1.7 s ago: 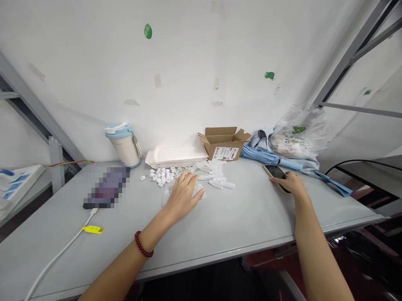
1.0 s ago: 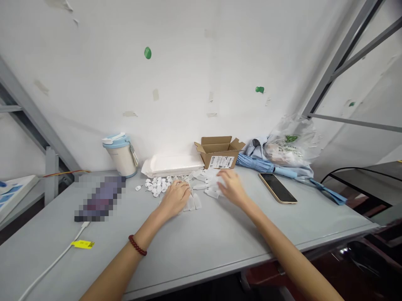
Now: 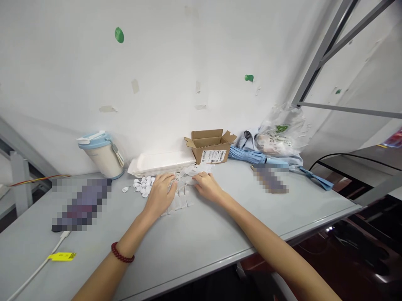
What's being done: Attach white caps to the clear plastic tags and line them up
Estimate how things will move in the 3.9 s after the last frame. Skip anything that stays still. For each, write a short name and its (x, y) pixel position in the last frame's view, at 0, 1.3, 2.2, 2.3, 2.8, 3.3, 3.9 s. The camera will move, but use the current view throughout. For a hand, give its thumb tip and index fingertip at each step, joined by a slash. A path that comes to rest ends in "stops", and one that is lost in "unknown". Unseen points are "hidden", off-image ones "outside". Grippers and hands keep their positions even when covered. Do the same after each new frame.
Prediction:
small translucent plastic bottle: (194, 181) (187, 183) (186, 185) (185, 185) (187, 193) stops
tiny whitish plastic cap: hidden (177, 180) (178, 183) (178, 183) (182, 187) stops
left hand: (176, 181)/(179, 178) (178, 180)/(177, 178) (178, 182)/(177, 180) (178, 182)/(177, 180) (181, 188)/(181, 181) (179, 186)/(174, 178) (182, 187)/(178, 178)
right hand: (197, 184)/(192, 180) (190, 185)/(186, 180) (189, 186)/(185, 181) (188, 188)/(184, 182) (185, 195)/(180, 180) (184, 195)/(182, 185) (184, 195)/(182, 187)

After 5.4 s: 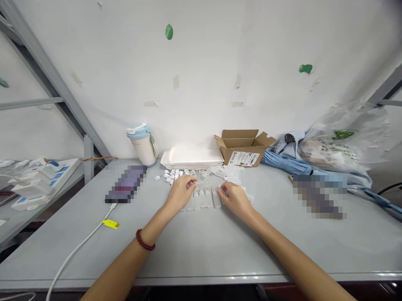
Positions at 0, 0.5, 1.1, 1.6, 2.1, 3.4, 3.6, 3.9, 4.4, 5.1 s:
small translucent plastic bottle: hidden hidden hidden hidden (237, 181) (217, 190) stops
tiny whitish plastic cap: hidden hidden hidden (191, 170) (195, 179) (212, 187) (212, 187) (213, 187) (210, 187) (213, 188)
left hand: (196, 184)/(198, 183) (196, 179)/(192, 179) (191, 177)/(189, 178) (192, 171)/(191, 172) (197, 179)/(195, 180) (214, 189)/(212, 185) (214, 188)/(213, 186) (213, 186)/(214, 187) (211, 184)/(209, 188) (215, 189)/(213, 189)
right hand: (219, 190)/(220, 192) (218, 189)/(219, 188) (220, 189)/(218, 193) (225, 189)/(222, 192) (236, 182)/(238, 184) (215, 194)/(215, 190) stops

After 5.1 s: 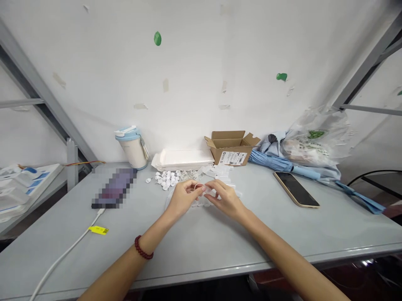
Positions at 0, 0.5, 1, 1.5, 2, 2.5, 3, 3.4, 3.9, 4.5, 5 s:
small translucent plastic bottle: (208, 191) (211, 185) (216, 188) (216, 193) stops
left hand: (205, 187)/(204, 188) (207, 185)/(213, 181) (218, 194)/(218, 182) (221, 201)/(216, 194) (218, 204)/(217, 192) (218, 204)/(219, 192) (218, 197)/(217, 186) (175, 182)/(184, 184) (179, 185)/(187, 188) (191, 177)/(193, 178) (193, 179)/(196, 172)
right hand: (207, 193)/(203, 188) (211, 185)/(208, 182) (216, 183)/(211, 182) (219, 192)/(218, 196) (219, 193)/(217, 196) (218, 194)/(216, 197) (218, 192)/(218, 198) (226, 180)/(221, 180) (226, 182)/(223, 180) (224, 184)/(222, 181) (223, 179)/(221, 175)

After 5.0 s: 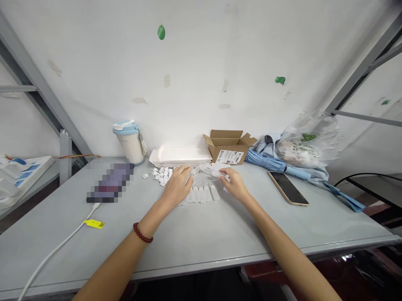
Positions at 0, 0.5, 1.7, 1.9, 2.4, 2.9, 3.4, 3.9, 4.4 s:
small translucent plastic bottle: (225, 176) (207, 180) (209, 178) (209, 178) (211, 178) (212, 175) (213, 174) (215, 193) (215, 194)
tiny whitish plastic cap: (192, 171) (200, 176) (206, 174) (207, 174) (209, 173) hidden hidden hidden hidden
left hand: (192, 176)/(194, 169) (196, 182)/(203, 173) (202, 184)/(209, 172) (203, 186)/(211, 172) (204, 189)/(213, 175) (206, 191)/(214, 177) (209, 190)/(212, 178) (217, 199)/(216, 188) (215, 199)/(215, 192)
right hand: (221, 176)/(218, 173) (208, 180)/(208, 177) (208, 181)/(208, 178) (207, 182)/(208, 175) (208, 182)/(207, 171) (211, 179)/(210, 171) (214, 177)/(212, 172) (222, 183)/(223, 184) (219, 189)/(218, 190)

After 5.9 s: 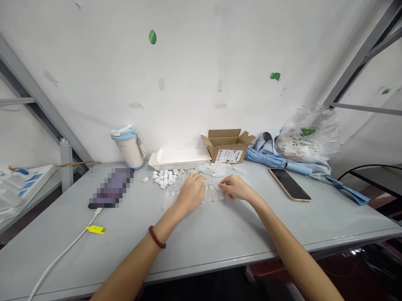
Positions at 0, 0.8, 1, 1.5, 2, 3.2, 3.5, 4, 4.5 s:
small translucent plastic bottle: hidden hidden hidden (246, 173) (231, 170) (210, 180) (210, 186) (209, 186) (206, 184)
tiny whitish plastic cap: hidden hidden hidden hidden (199, 174) (203, 179) stops
left hand: (203, 182)/(207, 179) (175, 178)/(183, 175) (175, 174)/(183, 169) (184, 177)/(192, 172) (192, 179)/(201, 175) (203, 181)/(205, 182) (205, 182)/(204, 184) (205, 183)/(208, 185) (205, 182)/(208, 183)
right hand: (220, 186)/(223, 193) (239, 190)/(231, 185) (240, 183)/(233, 178) (249, 177)/(246, 171) (230, 171)/(227, 165) (211, 185)/(205, 176) (206, 190)/(202, 181) (205, 188)/(200, 178) (206, 188)/(200, 176)

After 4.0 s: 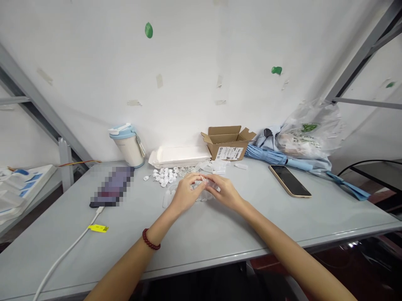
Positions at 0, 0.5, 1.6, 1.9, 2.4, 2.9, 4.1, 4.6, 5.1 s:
small translucent plastic bottle: (209, 183) (207, 181) (215, 178) (222, 180) (225, 189) (225, 188) (225, 189) (225, 189) hidden
small translucent plastic bottle: (241, 166) (241, 166) (241, 166) (241, 166) (241, 166) (241, 166) (241, 166) (214, 172) (210, 182)
tiny whitish plastic cap: hidden hidden hidden hidden hidden hidden (176, 166) (197, 172) (205, 179)
left hand: (206, 181)/(209, 183) (206, 180)/(209, 181) (216, 187)/(218, 175) (225, 186)/(225, 176) (226, 194)/(225, 185) (227, 196)/(225, 187) (172, 172)/(181, 163) (197, 173)/(198, 172) (205, 179)/(205, 179)
right hand: (206, 186)/(201, 176) (206, 186)/(200, 174) (213, 175)/(212, 175) (220, 174)/(223, 178) (226, 185)/(226, 188) (225, 184)/(230, 189) (242, 170)/(237, 167) (217, 175)/(214, 169) (209, 184)/(205, 176)

